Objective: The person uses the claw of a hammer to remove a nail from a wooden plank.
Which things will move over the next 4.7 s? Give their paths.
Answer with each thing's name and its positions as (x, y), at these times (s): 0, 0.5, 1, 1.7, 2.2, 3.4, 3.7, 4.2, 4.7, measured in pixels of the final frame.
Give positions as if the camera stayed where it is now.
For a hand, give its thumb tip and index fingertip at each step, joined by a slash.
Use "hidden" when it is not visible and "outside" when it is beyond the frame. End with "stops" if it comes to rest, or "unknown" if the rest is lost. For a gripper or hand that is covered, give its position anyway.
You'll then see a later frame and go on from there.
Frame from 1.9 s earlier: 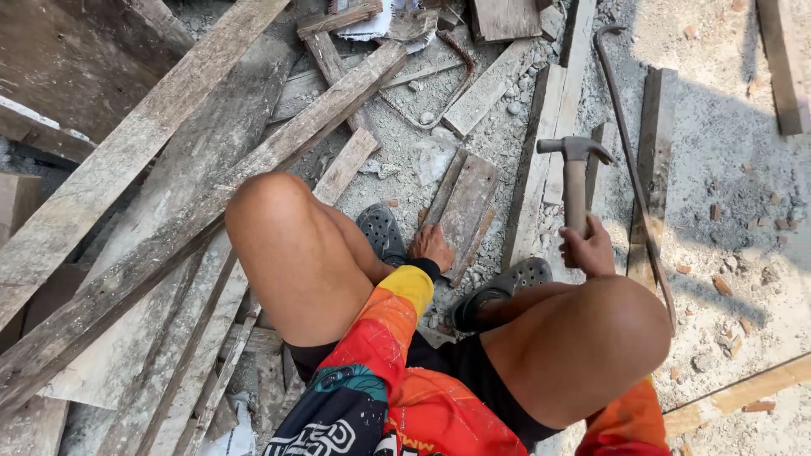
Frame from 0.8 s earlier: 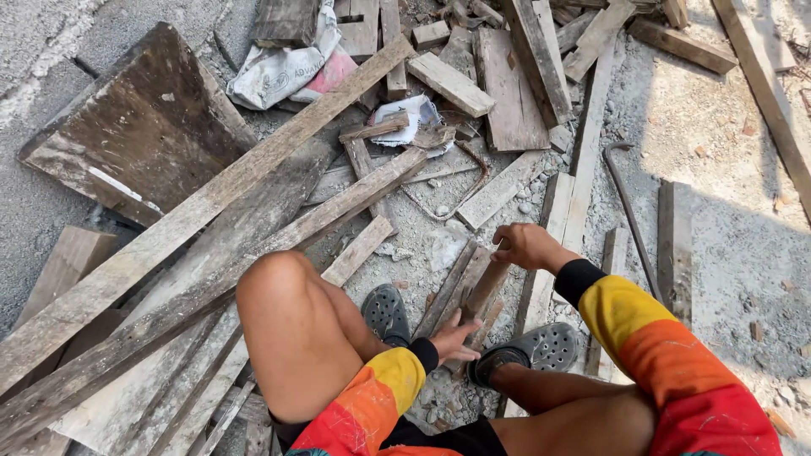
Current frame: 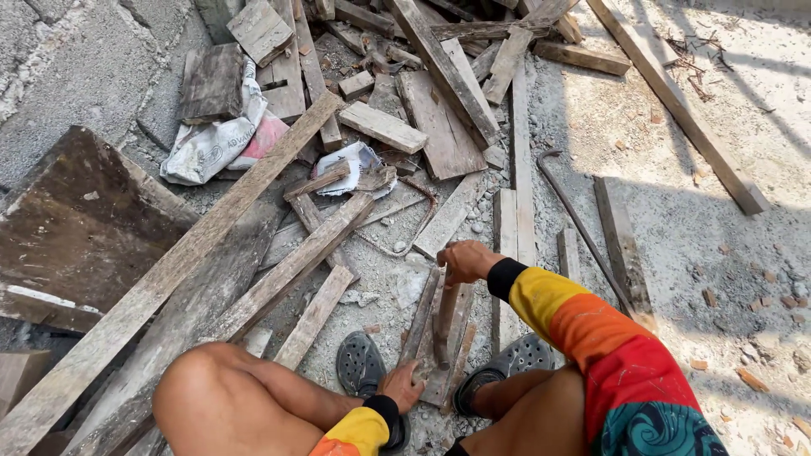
claw hammer with wooden handle: (444, 319) (444, 318) (453, 319) (447, 315) (438, 316) (433, 329) (433, 329) (439, 312) (433, 288)
left hand: (422, 381)/(417, 363) (432, 411)/(439, 386) (415, 389)/(419, 378) (420, 415)/(419, 382) (419, 420)/(416, 380) (418, 423)/(419, 395) (417, 421)/(421, 390) (417, 409)/(425, 379) (421, 402)/(429, 374)
right hand: (449, 285)/(444, 264) (456, 291)/(454, 274) (486, 312)/(500, 293) (483, 319)/(500, 306) (478, 327)/(499, 319) (477, 332)/(488, 315) (473, 312)/(482, 308) (466, 268)/(464, 267) (458, 241)/(454, 244)

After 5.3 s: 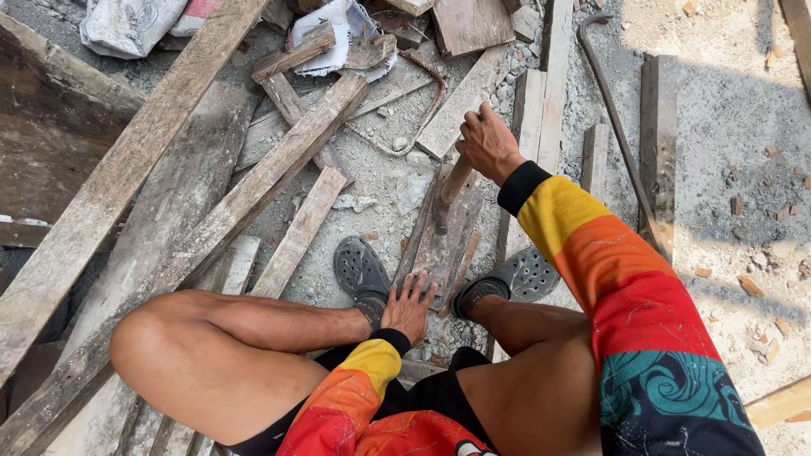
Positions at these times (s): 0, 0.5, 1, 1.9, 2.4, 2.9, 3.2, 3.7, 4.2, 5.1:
claw hammer with wooden handle: (449, 193) (448, 186) (449, 192) (447, 215) (474, 200) (478, 188) (464, 196) (464, 207) (473, 196) (463, 191)
left hand: (424, 317)/(433, 284) (424, 318)/(434, 287) (426, 315)/(433, 284) (418, 287)/(407, 269) (454, 251)/(435, 221) (496, 202)/(485, 196) (480, 207)/(473, 209) (480, 211)/(472, 211) (486, 205)/(478, 201) (462, 213)/(449, 192)
right hand: (479, 141)/(476, 140) (478, 138)/(478, 135) (468, 167)/(474, 158) (458, 175)/(474, 173) (473, 147)/(476, 173) (480, 144)/(477, 171) (466, 155)/(463, 183) (474, 171)/(468, 202) (474, 153)/(474, 181) (472, 152)/(472, 174)

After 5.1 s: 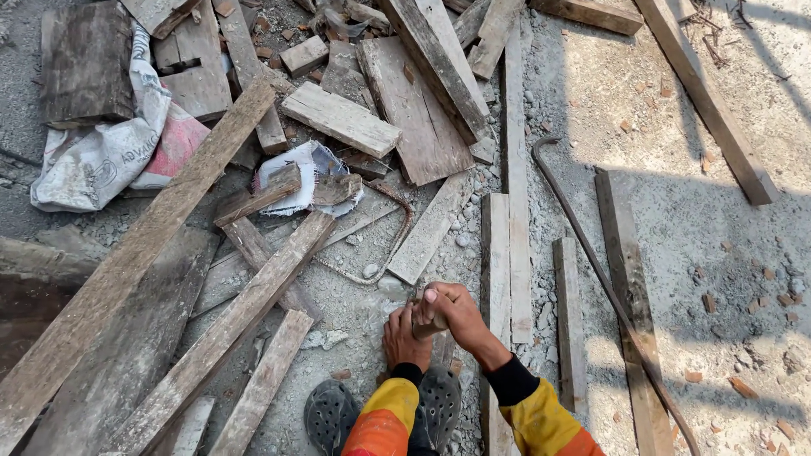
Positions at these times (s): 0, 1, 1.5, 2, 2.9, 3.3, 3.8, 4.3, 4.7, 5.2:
claw hammer with wooden handle: (424, 317) (433, 330) (426, 351) (427, 365) (420, 362) (419, 351) (433, 361) (444, 349) (443, 353) (492, 336)
thin metal nail: hidden hidden hidden hidden hidden hidden (426, 311) (419, 311) (423, 312) (434, 332)
left hand: (428, 328)/(412, 304) (436, 340)/(417, 311) (439, 338)/(411, 309) (425, 336)/(405, 314) (426, 339)/(411, 325) (427, 334)/(413, 321) (420, 321)/(413, 307) (401, 312)/(406, 309) (424, 315)/(422, 317) (430, 332)/(428, 328)
right hand: (427, 291)/(430, 315) (434, 226)/(433, 249) (380, 338)/(400, 358) (406, 285)/(412, 318) (387, 443)/(406, 432) (402, 388)/(413, 391) (444, 362)/(427, 365) (446, 381)/(437, 358) (446, 382)/(439, 364) (481, 364)/(480, 360)

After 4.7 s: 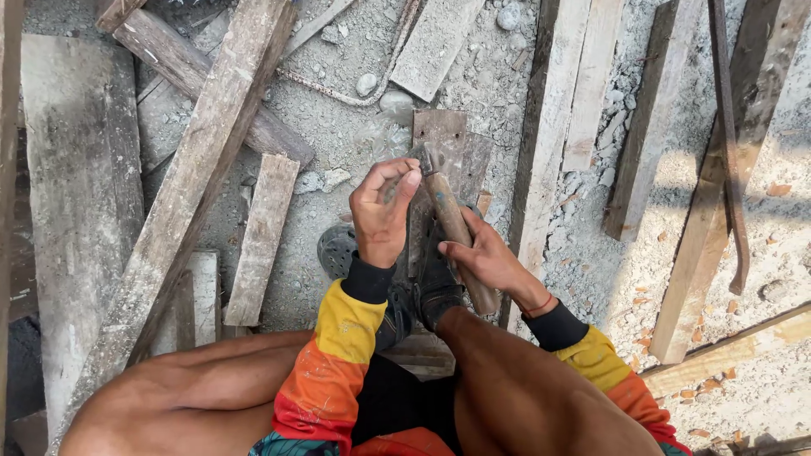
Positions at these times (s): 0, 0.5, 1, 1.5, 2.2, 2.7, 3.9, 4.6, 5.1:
claw hammer with wooden handle: (446, 209) (521, 183) (497, 195) (483, 197) (486, 196) (486, 190) (491, 181) (483, 179) (491, 173)
thin metal nail: (417, 165) (443, 162) (445, 160) (440, 161) (440, 160) (441, 159) (445, 158) stops
left hand: (417, 171)/(415, 170) (437, 164)/(435, 155) (429, 158)/(427, 157) (430, 160)/(425, 161) (428, 161)/(426, 163) (431, 158)/(426, 159) (429, 164)/(428, 163) stops
right hand: (444, 248)/(439, 221) (496, 221)/(496, 213) (482, 225)/(490, 225) (474, 223)/(490, 222) (483, 218)/(491, 218) (485, 214)/(489, 217) (484, 204)/(491, 208) (480, 211)/(487, 208) (483, 201)/(490, 204)

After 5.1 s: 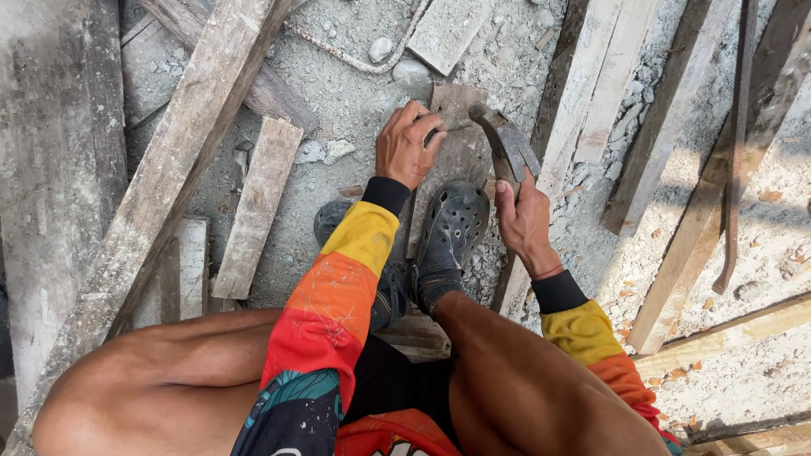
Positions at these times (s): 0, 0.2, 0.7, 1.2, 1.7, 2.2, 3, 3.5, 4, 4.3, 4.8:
claw hammer with wooden handle: (506, 152) (498, 160) (492, 166) (494, 161) (496, 161) (505, 177) (490, 163) (482, 166) (495, 163) stops
thin metal nail: (455, 125) (453, 133) (451, 135) (449, 134) (451, 137) stops
right hand: (496, 182)/(500, 186) (494, 185)/(499, 190) (489, 192)/(496, 191) (491, 190)/(499, 192) (494, 192)/(498, 197) (495, 202)/(496, 215) (487, 192)/(496, 185) (481, 197)/(497, 191) (493, 195)/(502, 184) (496, 197)/(504, 189) (490, 195)/(497, 197)

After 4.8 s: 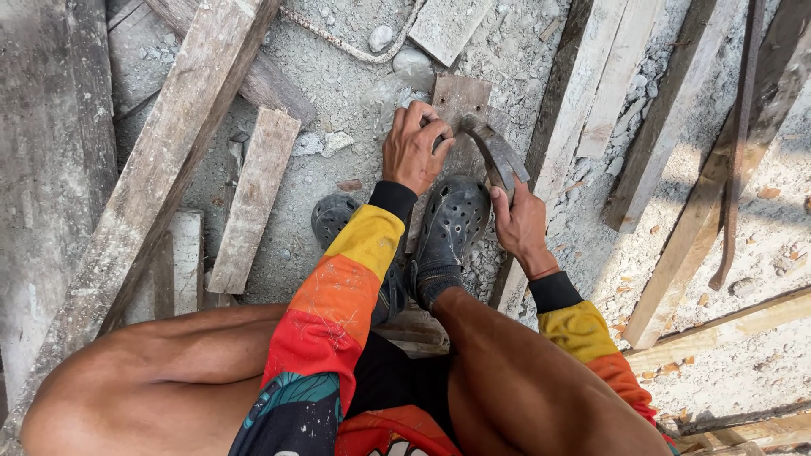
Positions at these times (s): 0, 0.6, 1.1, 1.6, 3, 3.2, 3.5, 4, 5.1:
claw hammer with wooden handle: (495, 155) (509, 156) (507, 153) (494, 154) (488, 141) (503, 153) (505, 159) (483, 129) (507, 68)
left hand: (449, 139)/(439, 140) (446, 134)/(439, 137) (446, 134)/(438, 138) (448, 136)/(441, 138) (454, 139)/(446, 134) (451, 138)/(444, 139) (451, 138)/(444, 140) (448, 132)/(448, 131) (453, 135)/(453, 128)
right hand: (495, 188)/(501, 190) (506, 184)/(503, 193) (503, 183)/(501, 191) (493, 187)/(500, 186) (491, 173)/(503, 174) (501, 182)/(507, 186) (501, 184)/(501, 194) (487, 161)/(493, 164) (499, 111)/(514, 111)

